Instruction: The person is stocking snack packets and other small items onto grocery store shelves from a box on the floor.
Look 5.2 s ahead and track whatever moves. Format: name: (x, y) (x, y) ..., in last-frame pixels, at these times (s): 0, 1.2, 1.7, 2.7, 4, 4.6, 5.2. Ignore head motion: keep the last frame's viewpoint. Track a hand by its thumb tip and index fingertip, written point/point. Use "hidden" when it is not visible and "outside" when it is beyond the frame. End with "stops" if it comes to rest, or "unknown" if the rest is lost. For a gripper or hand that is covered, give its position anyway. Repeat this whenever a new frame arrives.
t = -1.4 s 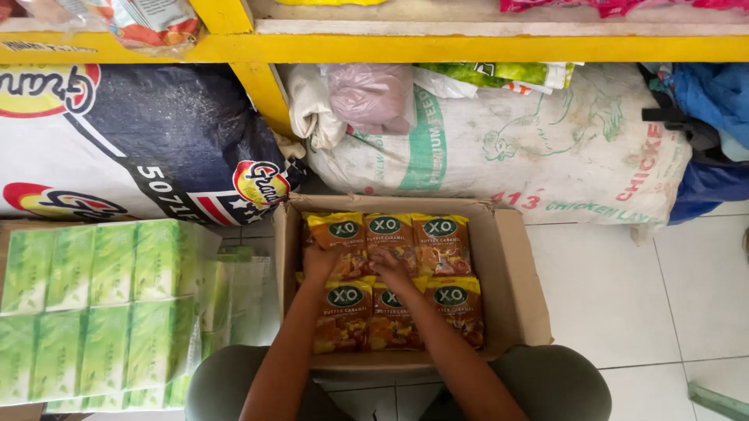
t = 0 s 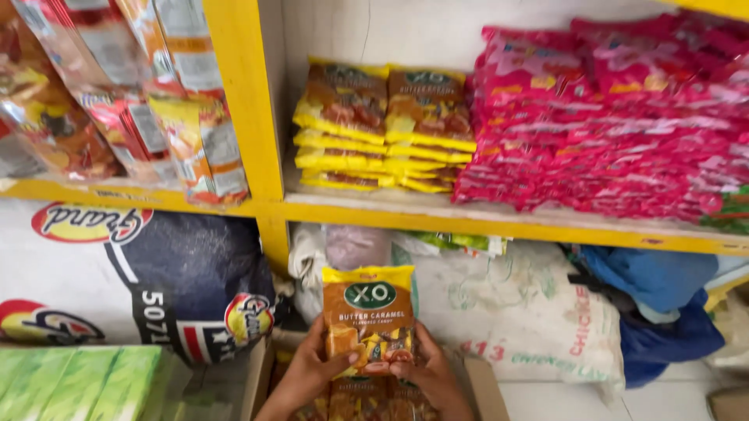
XO butter caramel candy packet: (369, 318) (434, 90) (429, 97) hidden hidden hidden (437, 90)
XO butter caramel candy packet: (367, 399) (367, 399) (367, 399) (367, 399) (387, 368) (384, 350) (364, 240)
left hand: (356, 354)/(346, 313) (442, 99)/(443, 68) (441, 99)/(439, 76) (351, 388)/(351, 382) (363, 365)/(366, 366) (360, 356)/(361, 348) (339, 254)/(334, 234)
right hand: (393, 366)/(394, 319) (434, 141)/(451, 95) (418, 150)/(448, 104) (388, 401)/(381, 382) (391, 376)/(389, 366) (421, 349)/(404, 350) (373, 304)/(409, 246)

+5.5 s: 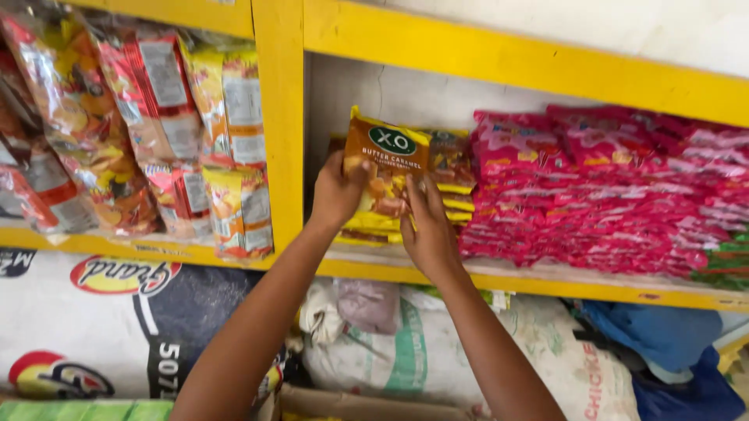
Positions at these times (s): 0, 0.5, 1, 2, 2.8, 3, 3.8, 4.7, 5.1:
XO butter caramel candy packet: (384, 170) (372, 158) (377, 159) hidden hidden hidden (377, 158) stops
XO butter caramel candy packet: hidden hidden hidden outside outside outside (386, 420) (463, 164) (452, 128)
left hand: (366, 163)/(356, 159) (351, 151)/(347, 142) (349, 149)/(350, 147) outside outside (350, 418)/(346, 408) outside/(373, 408) (433, 153)/(412, 146) (427, 116)/(404, 91)
right hand: (406, 215)/(412, 176) (399, 185)/(394, 150) (378, 203)/(377, 162) outside outside outside (404, 410)/(396, 405) (481, 215)/(499, 177) (472, 167)/(480, 135)

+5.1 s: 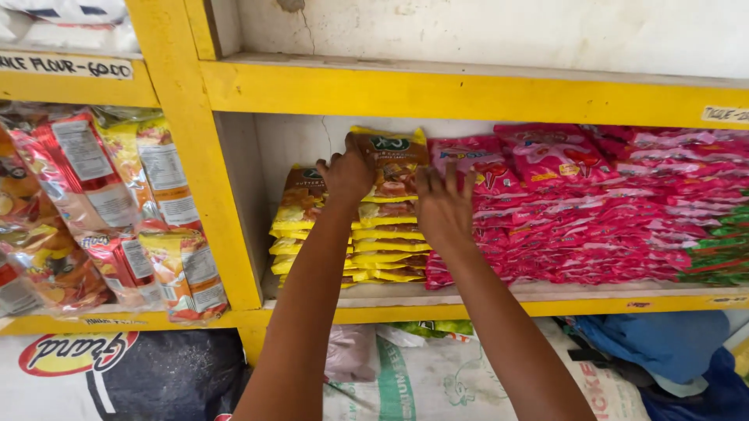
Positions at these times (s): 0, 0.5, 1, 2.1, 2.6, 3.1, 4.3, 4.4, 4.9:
XO butter caramel candy packet: (392, 164) (388, 173) (389, 180) hidden hidden hidden (401, 178) stops
XO butter caramel candy packet: hidden hidden hidden outside outside outside (356, 218) (353, 187) (336, 179)
left hand: (374, 155)/(350, 135) (394, 170)/(387, 160) (399, 170)/(386, 155) outside outside outside (334, 230)/(307, 204) (331, 190)/(313, 164) (330, 184)/(314, 158)
right hand: (419, 198)/(422, 168) (391, 225)/(404, 176) (390, 236)/(405, 187) outside outside outside (395, 274)/(398, 225) (388, 239)/(390, 191) (370, 210)/(366, 176)

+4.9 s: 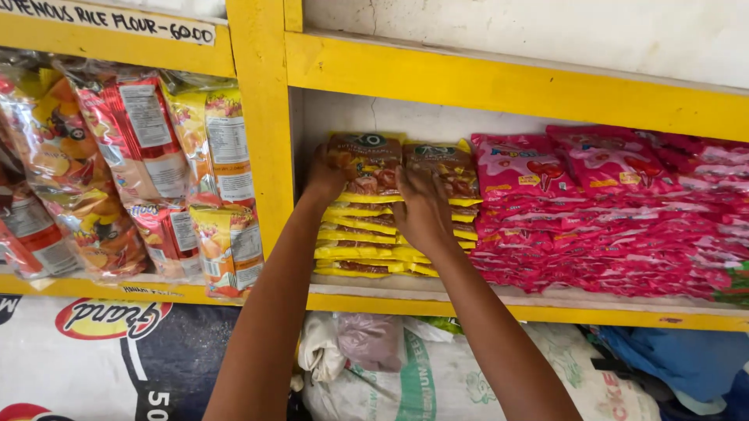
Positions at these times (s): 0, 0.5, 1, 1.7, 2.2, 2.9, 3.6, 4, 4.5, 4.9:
XO butter caramel candy packet: outside outside outside outside outside outside outside (399, 410) (462, 283) (444, 153)
left hand: (354, 170)/(340, 141) (373, 167)/(364, 148) (373, 166)/(363, 150) outside outside outside outside/(353, 409) outside/(362, 407) (419, 302)/(414, 281) (413, 156)/(403, 152)
right hand: (398, 202)/(398, 166) (386, 217)/(397, 167) (383, 226)/(393, 169) outside outside outside outside outside/(394, 413) (441, 325)/(456, 296) (462, 194)/(457, 158)

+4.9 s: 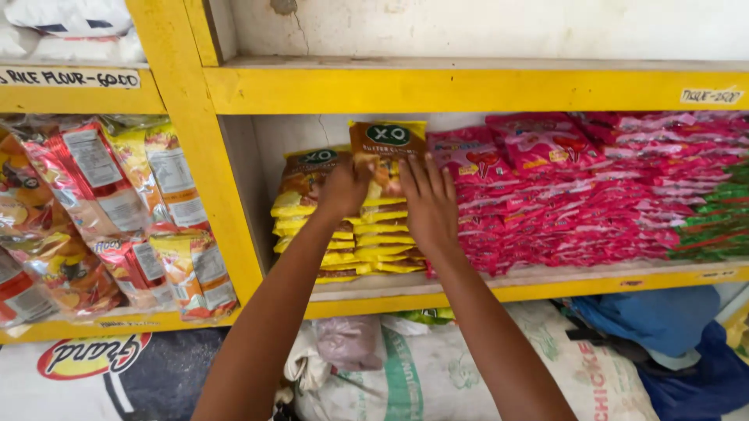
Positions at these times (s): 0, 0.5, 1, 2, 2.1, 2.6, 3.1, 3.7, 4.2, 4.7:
XO butter caramel candy packet: hidden hidden hidden outside outside outside outside (312, 195) (317, 167) (315, 165)
left hand: (366, 165)/(358, 163) (372, 160)/(356, 137) (380, 165)/(364, 141) outside outside outside outside (314, 210)/(294, 177) (309, 168)/(298, 147) (316, 164)/(304, 149)
right hand: (416, 195)/(405, 161) (402, 194)/(396, 153) (395, 202)/(390, 159) outside outside outside outside (374, 240)/(348, 203) (351, 197)/(329, 169) (329, 205)/(335, 163)

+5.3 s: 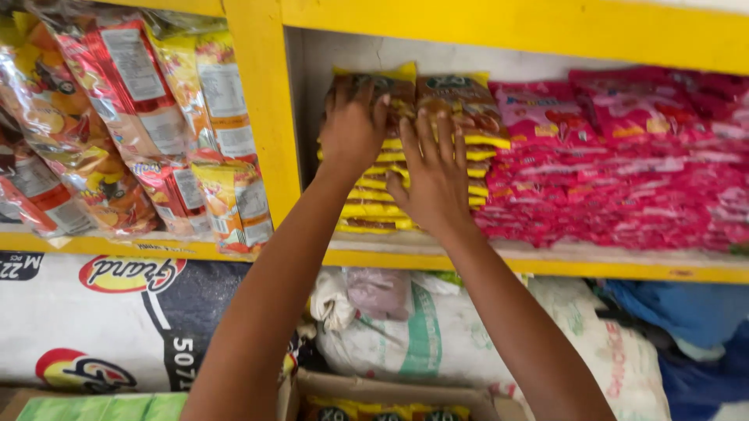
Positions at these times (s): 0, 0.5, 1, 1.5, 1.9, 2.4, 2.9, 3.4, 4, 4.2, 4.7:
XO butter caramel candy packet: (449, 420) (449, 420) (430, 414) outside outside (385, 353) (469, 143) (454, 83) (450, 82) (451, 76) (460, 65)
left hand: (386, 101)/(372, 79) (414, 371)/(407, 357) outside outside outside (362, 367)/(335, 326) (433, 164)/(412, 105) (442, 77)/(417, 46) (447, 74)/(432, 58) (446, 76)/(426, 61) (453, 98)/(444, 68)
right hand: (392, 173)/(406, 121) (453, 371)/(450, 358) outside/(449, 400) outside/(418, 417) outside (428, 403)/(405, 351) (501, 193)/(483, 153) (492, 116)/(468, 73) (435, 133)/(465, 67) (432, 134)/(465, 65) (445, 165)/(472, 95)

